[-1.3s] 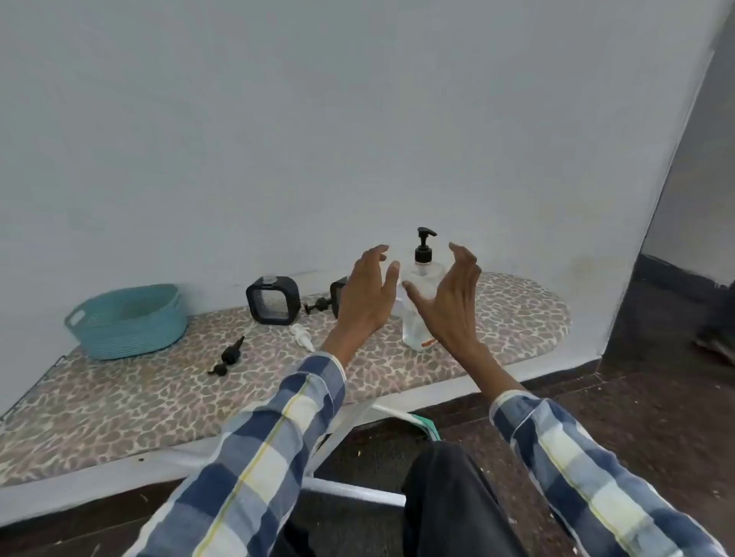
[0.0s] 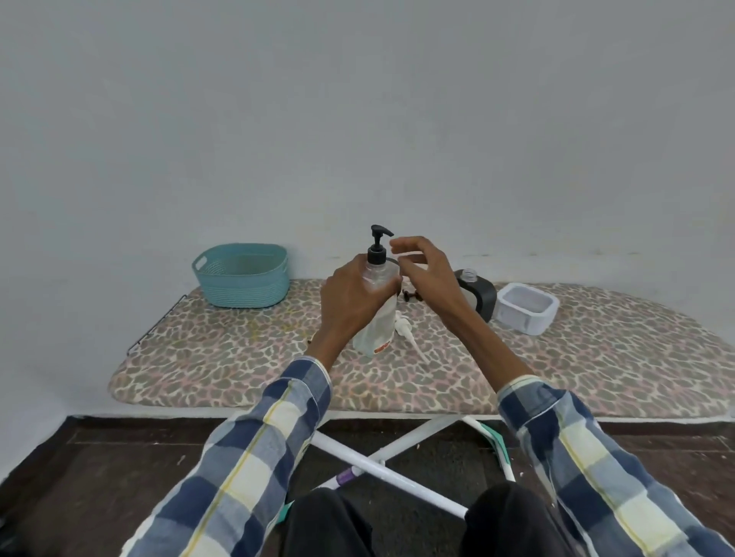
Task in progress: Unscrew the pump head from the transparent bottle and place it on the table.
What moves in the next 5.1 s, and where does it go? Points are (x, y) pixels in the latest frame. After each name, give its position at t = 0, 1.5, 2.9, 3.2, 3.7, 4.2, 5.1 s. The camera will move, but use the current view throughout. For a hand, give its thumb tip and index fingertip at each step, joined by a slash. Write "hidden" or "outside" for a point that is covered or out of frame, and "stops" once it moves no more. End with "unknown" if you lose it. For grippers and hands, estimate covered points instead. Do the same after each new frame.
tall transparent bottle: (377, 308) (387, 305) (386, 304) (387, 303) (390, 303) (397, 297) (396, 306)
black pump head with long tube: (378, 247) (386, 244) (407, 203) (441, 174) (454, 163) (526, 155) (564, 250)
left hand: (402, 270)/(378, 262) (406, 272)/(381, 260) (405, 273)/(378, 257) (408, 273)/(377, 255) (411, 276)/(384, 260) (419, 281)/(387, 256) (419, 277)/(389, 258)
right hand: (402, 264)/(394, 246) (387, 252)/(394, 243) (401, 209)/(401, 207) (435, 179)/(434, 173) (451, 167)/(449, 156) (526, 158)/(516, 152) (560, 240)/(553, 260)

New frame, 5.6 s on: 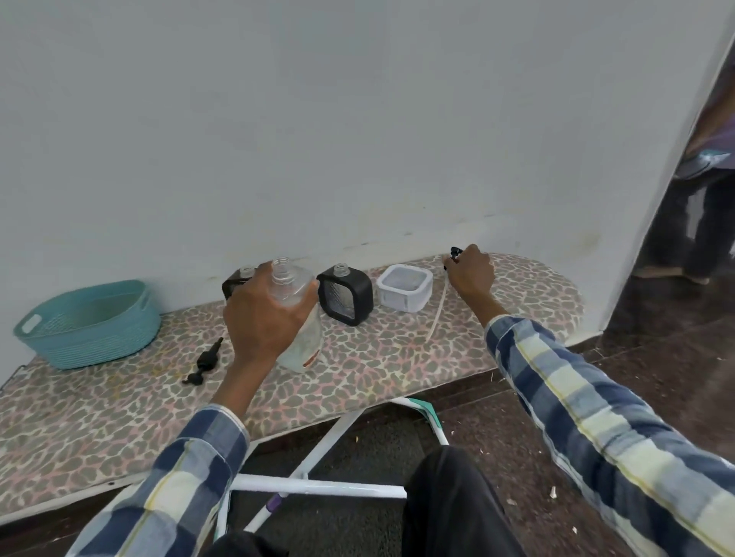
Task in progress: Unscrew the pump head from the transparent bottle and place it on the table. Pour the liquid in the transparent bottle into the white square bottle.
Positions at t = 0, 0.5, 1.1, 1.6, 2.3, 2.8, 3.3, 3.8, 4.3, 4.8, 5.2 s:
tall transparent bottle: (294, 318) (385, 304) (416, 297) (439, 291) (439, 288) (370, 301) (303, 312) (301, 315) (315, 313) stops
black pump head with long tube: (454, 255) (443, 275) stops
white square bottle: (404, 287) (404, 287) hidden hidden (392, 224) (264, 307) (235, 344) (239, 345) (249, 343) (242, 345) (240, 346)
left hand: (313, 279)/(283, 274) (406, 266)/(384, 252) (418, 229)/(413, 272) (406, 279)/(393, 273) (410, 236)/(360, 211) (294, 309)/(235, 287) (270, 356)/(210, 320) (272, 358)/(216, 319) (235, 339)/(228, 315) (222, 343)/(218, 309) (222, 341)/(218, 309)
right hand: (447, 259)/(463, 263) (440, 267)/(441, 270) (393, 309)/(415, 277) (416, 290)/(447, 268) (415, 289)/(451, 264) (349, 326)/(385, 289) (293, 340)/(314, 292) (294, 346)/(311, 294) (312, 344)/(320, 289) (314, 345)/(316, 286) (311, 349)/(313, 290)

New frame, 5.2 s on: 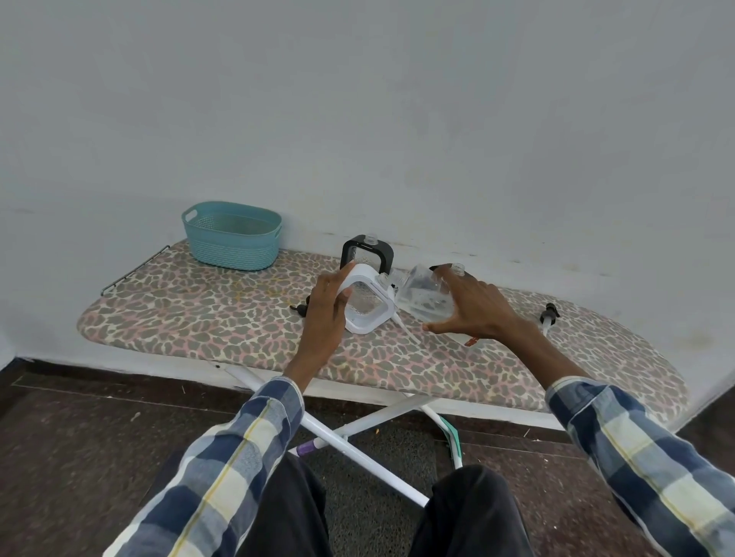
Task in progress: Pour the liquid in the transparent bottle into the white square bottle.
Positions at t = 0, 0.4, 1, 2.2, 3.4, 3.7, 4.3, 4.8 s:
tall transparent bottle: (430, 297) (430, 296) (434, 291) (435, 286) stops
right hand: (422, 327)/(437, 277) (427, 325)/(438, 278) (435, 322)/(436, 271) (440, 315)/(432, 266) (438, 313)/(429, 260) stops

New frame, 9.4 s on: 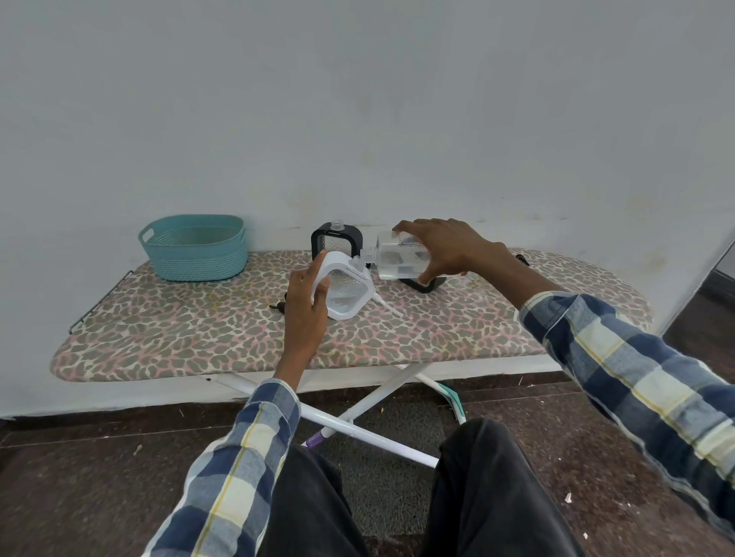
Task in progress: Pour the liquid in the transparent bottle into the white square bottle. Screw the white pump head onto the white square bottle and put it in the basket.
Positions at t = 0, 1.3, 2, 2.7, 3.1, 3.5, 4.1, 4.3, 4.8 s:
tall transparent bottle: (407, 256) (479, 257) stops
white pump head: (378, 299) (378, 299) (378, 299) (378, 286) (393, 214) (392, 215) (349, 251) stops
left hand: (321, 280)/(321, 253) (323, 285)/(320, 275) (336, 282)/(326, 282) stops
right hand: (418, 282)/(397, 230) (450, 259)/(490, 238) (464, 260)/(484, 256) (370, 282)/(368, 279) (394, 207)/(394, 208) (390, 210)/(396, 209) (347, 265)/(355, 240) (346, 267)/(353, 252) (349, 261)/(351, 256)

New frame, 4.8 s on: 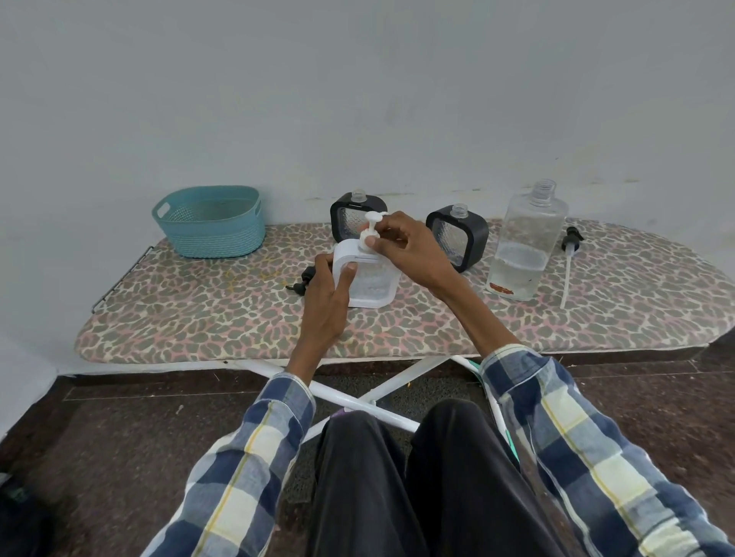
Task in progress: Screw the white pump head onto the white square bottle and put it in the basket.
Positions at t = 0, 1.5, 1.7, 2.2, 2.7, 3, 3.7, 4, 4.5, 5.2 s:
white square bottle: (367, 274) (365, 274) (365, 275) (364, 274) (366, 274) (359, 277) (356, 278) (356, 278) (355, 278) (326, 235)
white pump head: (371, 232) (369, 232) (370, 233) (370, 231) (372, 232) (358, 234) (355, 234) (358, 235) (358, 234) (330, 198)
left hand: (352, 261)/(342, 265) (351, 262)/(342, 266) (352, 262)/(341, 265) (352, 261)/(340, 263) (360, 261)/(342, 251) (366, 263)/(339, 245) (360, 265)/(337, 249) (361, 265)/(339, 248) (365, 265)/(339, 250) (344, 227)/(299, 221)
right hand: (369, 240)/(372, 233) (365, 246)/(377, 235) (367, 243)/(374, 237) (358, 241)/(380, 243) (361, 244)/(384, 244) (356, 243)/(361, 233) (348, 243)/(358, 234) (345, 240)/(360, 240) (354, 231)/(357, 242) (305, 243)/(339, 202)

